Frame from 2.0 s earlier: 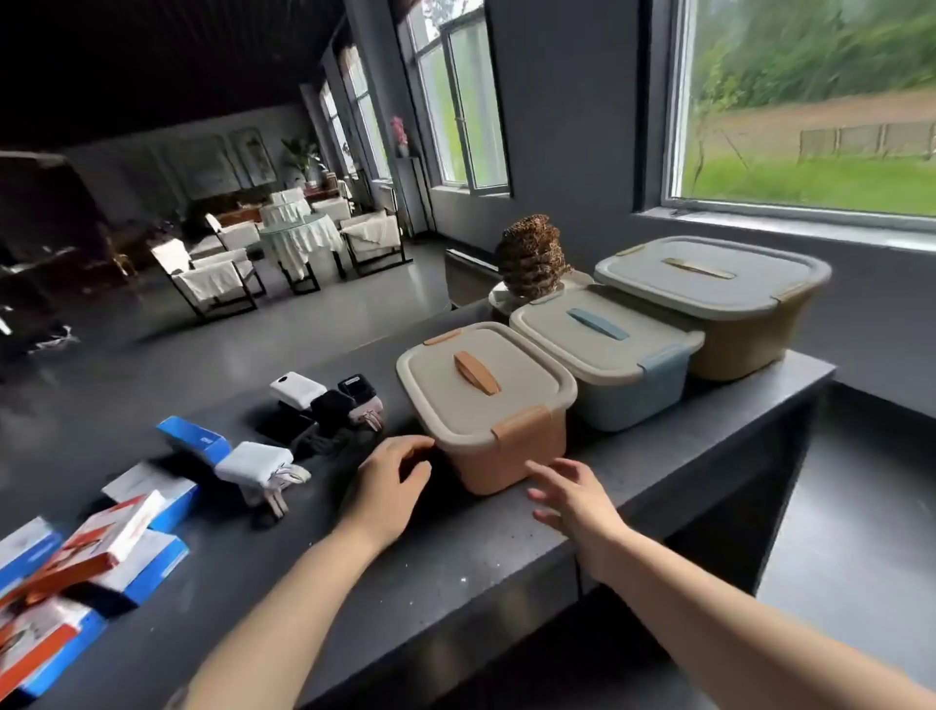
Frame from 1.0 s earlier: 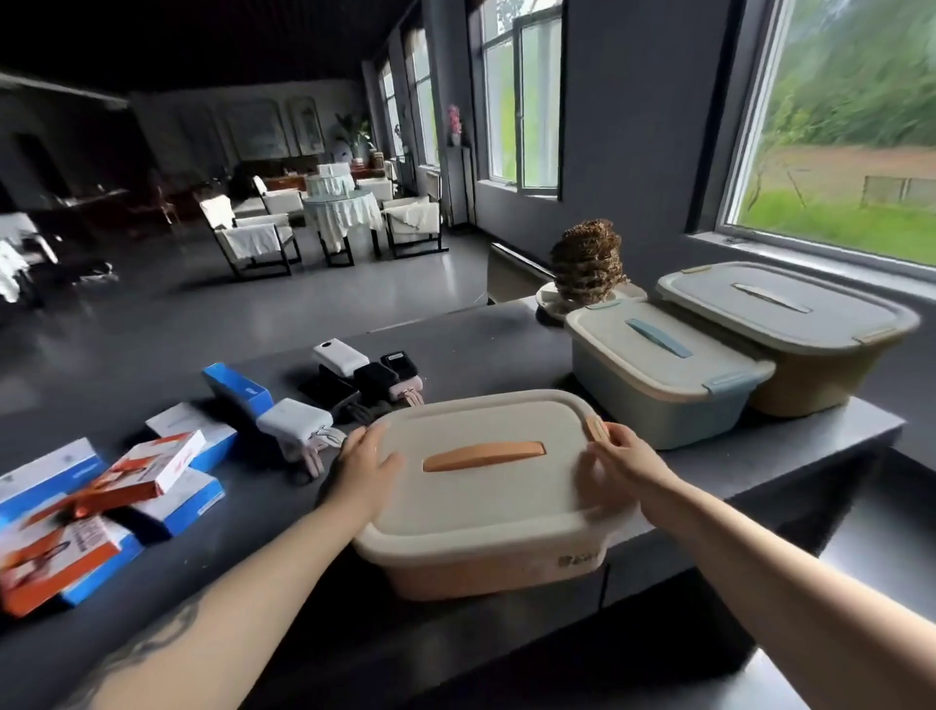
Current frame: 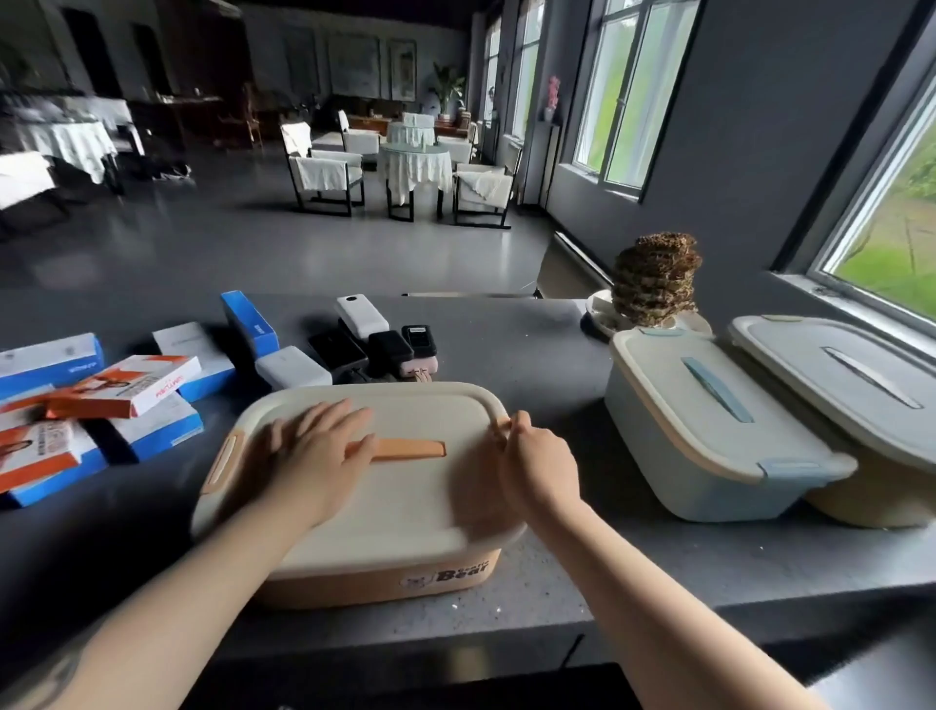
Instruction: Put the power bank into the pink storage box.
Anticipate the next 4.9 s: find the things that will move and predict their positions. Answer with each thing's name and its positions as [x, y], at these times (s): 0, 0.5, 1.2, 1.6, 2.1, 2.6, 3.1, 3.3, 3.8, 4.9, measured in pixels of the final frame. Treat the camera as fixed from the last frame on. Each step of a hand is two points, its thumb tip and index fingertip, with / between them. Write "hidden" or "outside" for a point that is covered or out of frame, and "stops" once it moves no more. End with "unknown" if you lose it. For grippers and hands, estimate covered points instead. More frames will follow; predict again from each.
pink-orange storage box: [377, 571] [380, 561] [380, 561] [380, 561] [380, 561] [380, 561] [380, 561] [380, 561] [389, 493] [409, 508]
cream lid with orange handle: [373, 461] [389, 465] [383, 469] [382, 467] [578, 440] [722, 420] [698, 421] [701, 417] [674, 375] [674, 375]
flat black power bank with strap: [336, 348] [336, 348] [336, 348] [336, 348] [336, 348] [336, 348] [336, 348] [336, 348] [336, 348] [324, 326]
white power bank with strap: [292, 369] [292, 369] [292, 369] [292, 369] [292, 369] [292, 369] [292, 369] [292, 369] [292, 369] [309, 387]
left hand: [371, 430]/[373, 402] [320, 419]/[306, 397] [227, 438]/[231, 438] [201, 432]/[193, 413] unknown
right hand: [511, 424]/[515, 439] [405, 445]/[402, 411] [357, 460]/[350, 441] [363, 458]/[358, 441] unknown

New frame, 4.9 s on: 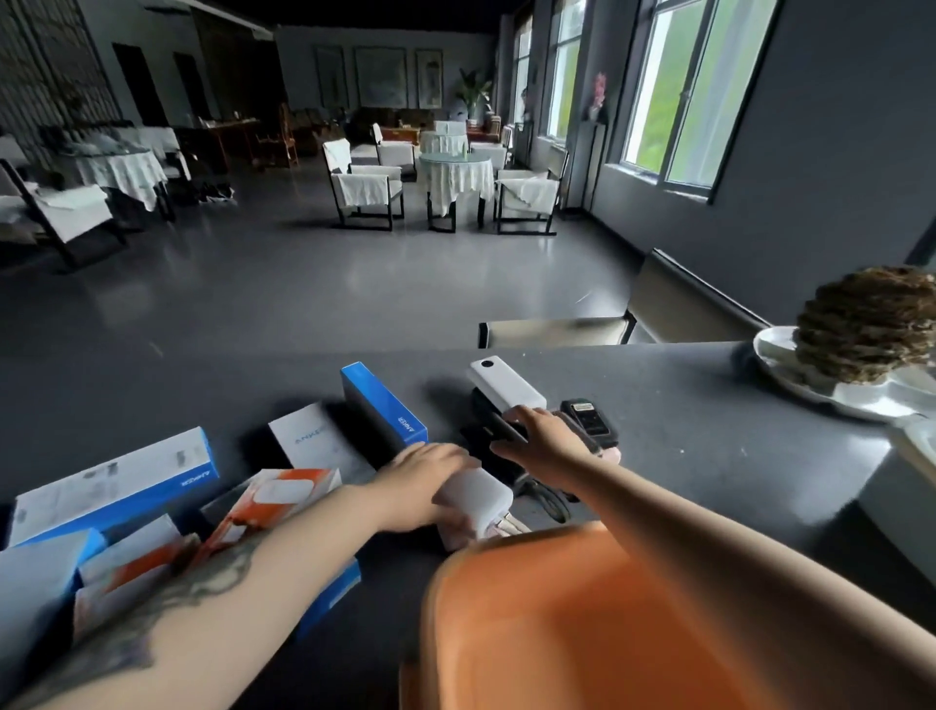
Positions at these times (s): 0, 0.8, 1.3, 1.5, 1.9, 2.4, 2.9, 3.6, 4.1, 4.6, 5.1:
flat black power bank with strap: [505, 429] [492, 394] [553, 666] [530, 670] outside stops
white power bank with strap: [472, 498] [454, 501] [396, 471] [431, 500] [521, 557] [548, 627] [536, 644] [523, 661] stops
large pink power bank with strap: [456, 536] [456, 536] [456, 536] [456, 536] [456, 536] [456, 536] [456, 536] [464, 508] [459, 516] [452, 504] [390, 494]
dark grey power bank with white sticker: hidden hidden [507, 462] [507, 462] [507, 462] [507, 462] [507, 462] [507, 462] [488, 457] [484, 433] [570, 483]
left hand: [469, 517]/[478, 458] [464, 531]/[451, 462] [434, 504]/[385, 470] [479, 552]/[425, 494] [583, 633]/[519, 529] [600, 694]/[544, 598] [581, 700]/[536, 596] [450, 545]/[497, 487] [470, 540]/[466, 474] [477, 522]/[441, 467] [431, 511]/[380, 442]
right hand: [493, 446]/[505, 418] [480, 425]/[488, 367] outside/[489, 591] [530, 709]/[471, 609] [587, 600]/[575, 584] [665, 526]/[653, 509] [676, 529]/[644, 516] [506, 435]/[505, 433] [478, 474]/[483, 427] [464, 452]/[477, 413] [568, 524]/[533, 440]

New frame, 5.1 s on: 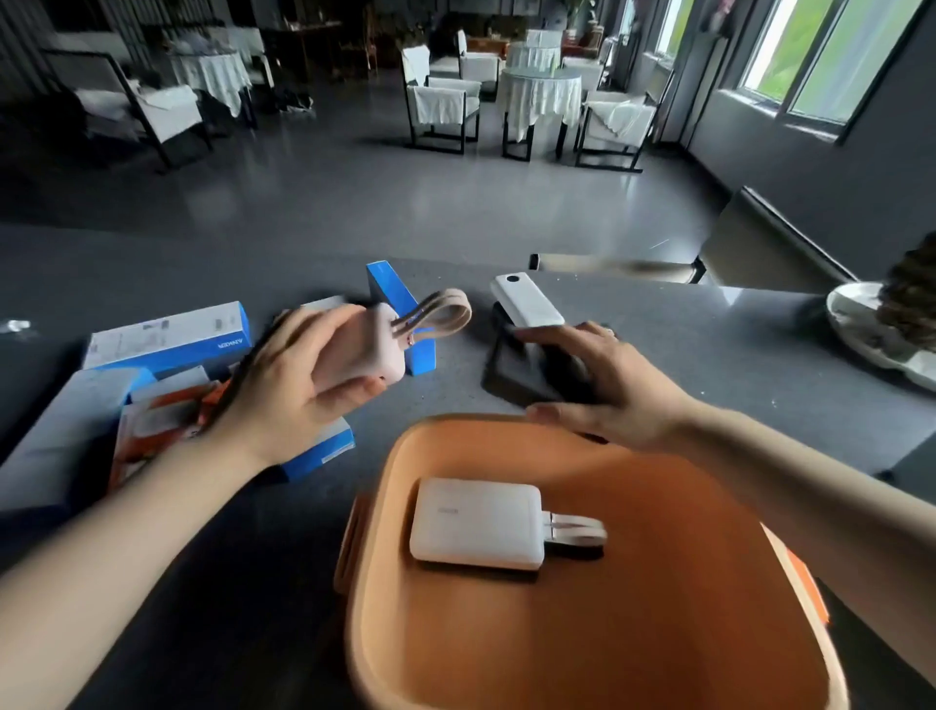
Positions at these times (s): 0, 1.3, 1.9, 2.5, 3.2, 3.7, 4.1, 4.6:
large pink power bank with strap: [355, 351] [524, 487] [515, 552] [468, 634] [474, 625] stops
dark grey power bank with white sticker: [538, 375] hidden [485, 503] stops
long white power bank with round display: [526, 302] [526, 302] [526, 302] [526, 302] [526, 302] [526, 302] [522, 297] [560, 275]
left hand: [388, 370]/[363, 312] [548, 585]/[512, 426] [502, 576]/[485, 421] [467, 515]/[469, 466] [465, 472]/[456, 402] [522, 345]/[516, 334] [496, 374]/[493, 345] [513, 341]/[525, 301]
right hand: [528, 412]/[513, 332] [594, 497]/[570, 484] [540, 639]/[509, 506] [487, 700]/[451, 579] [490, 539]/[483, 452] [568, 345]/[566, 331] [505, 313]/[542, 288] [545, 294]/[574, 279]

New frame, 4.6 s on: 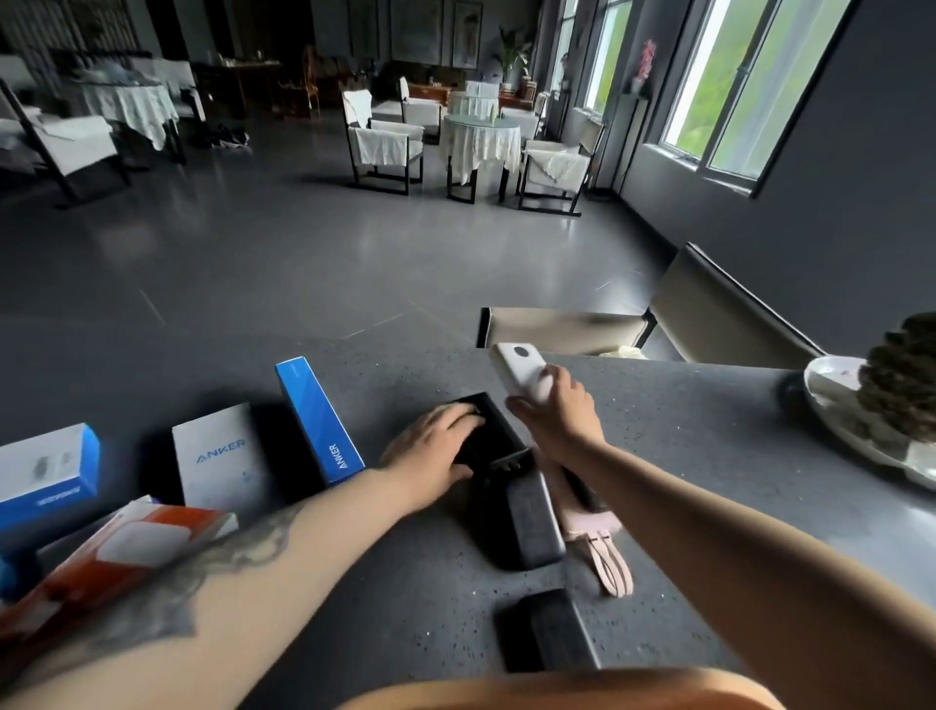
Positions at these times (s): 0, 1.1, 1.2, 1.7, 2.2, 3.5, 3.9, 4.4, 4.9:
long white power bank with round display: [526, 375] [651, 453] [679, 573] outside outside outside stops
thick black power bank with loop: [483, 432] [459, 385] [470, 403] [550, 699] outside outside outside stops
small black device with label: [585, 493] [585, 493] [585, 493] [585, 493] [585, 493] [585, 493] [585, 493] [590, 469] [607, 457]
left hand: [473, 463]/[486, 409] [524, 429]/[463, 379] [547, 460]/[471, 397] outside/[574, 702] outside outside [580, 693]/[570, 682] [575, 562]/[535, 480] [556, 544]/[494, 461]
right hand: [510, 401]/[542, 378] [655, 534]/[678, 436] [709, 709]/[700, 548] outside outside outside outside [579, 468]/[604, 421] [576, 458]/[598, 422]

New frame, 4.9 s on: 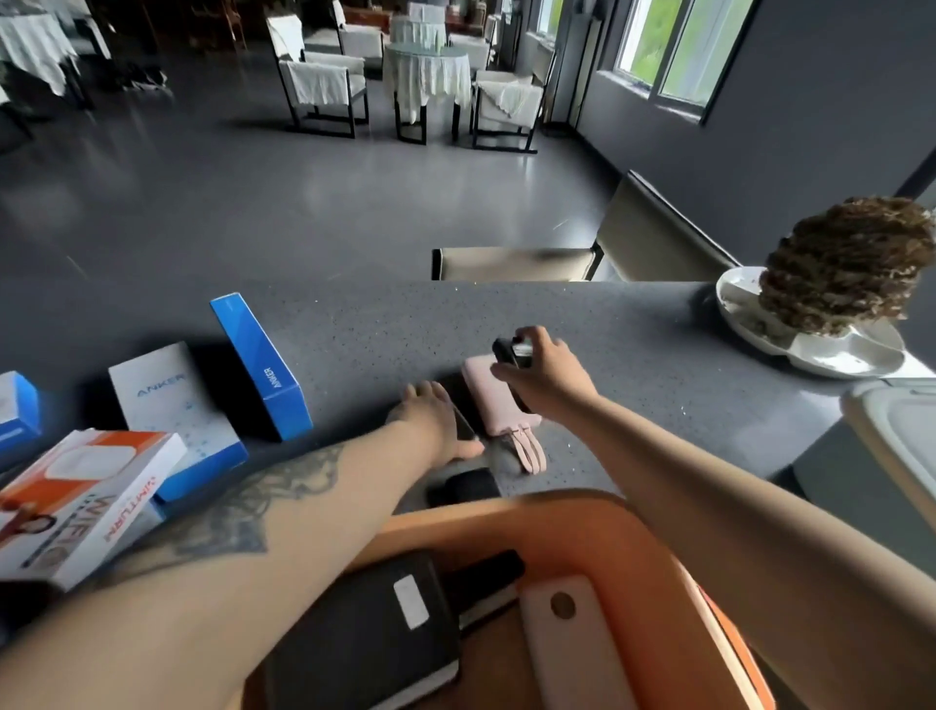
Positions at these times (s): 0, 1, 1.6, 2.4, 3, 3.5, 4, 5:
small black device with label: [515, 359] outside outside hidden hidden hidden hidden hidden
plain black rounded power bank: [459, 425] [530, 551] [603, 649] [585, 653] stops
small pink power bank with strap: [499, 395] [499, 395] [499, 395] [493, 394] [442, 533] outside outside hidden
slim black power bank: [471, 487] [471, 487] [471, 487] [471, 487] hidden hidden hidden [487, 470]
left hand: [483, 444]/[427, 381] [593, 669]/[525, 447] outside/[602, 571] [421, 462]/[412, 463] [364, 484]/[370, 507] [364, 488]/[360, 497] [362, 488]/[353, 514] [378, 482]/[358, 523]
right hand: [494, 366]/[516, 335] [631, 608]/[603, 567] [688, 632]/[677, 599] [456, 396]/[503, 352] [431, 655]/[409, 474] outside outside [452, 477]/[474, 411]

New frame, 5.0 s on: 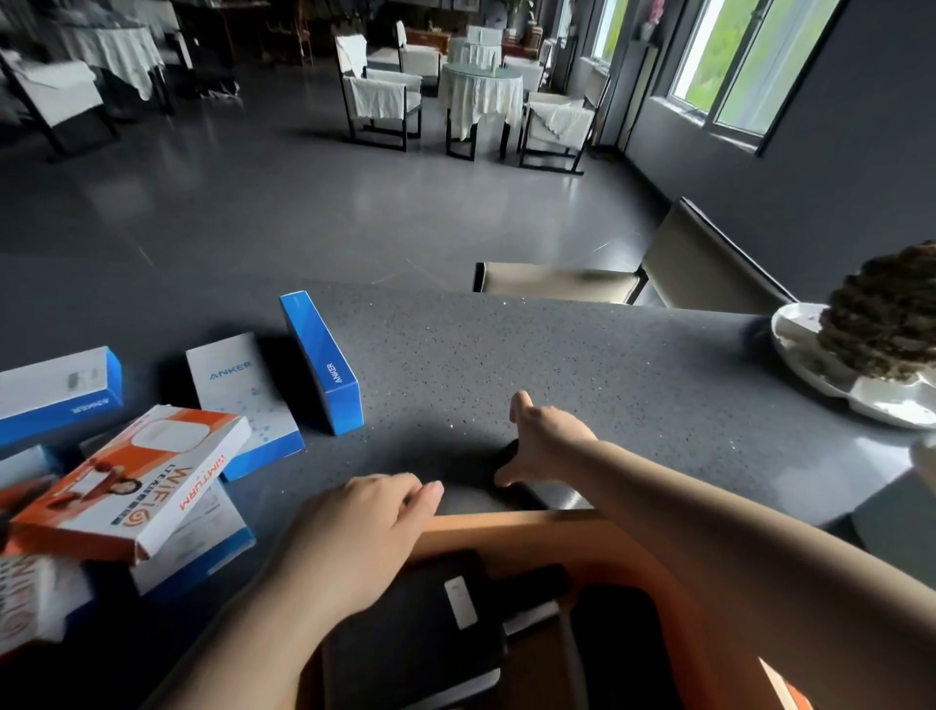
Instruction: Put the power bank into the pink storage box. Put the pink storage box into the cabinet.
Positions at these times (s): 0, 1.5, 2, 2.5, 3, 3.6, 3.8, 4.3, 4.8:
cream lid with orange handle: outside outside outside outside [646, 702] outside outside outside outside
left hand: [437, 474]/[413, 512] [692, 491]/[681, 461] outside outside outside/[355, 640] outside/[381, 683] outside/[636, 591] outside/[644, 595] outside/[235, 671]
right hand: [495, 480]/[519, 418] [886, 683]/[908, 639] outside outside outside/[866, 577] outside/[752, 609] outside/[767, 620] outside/[775, 661] outside/[548, 693]

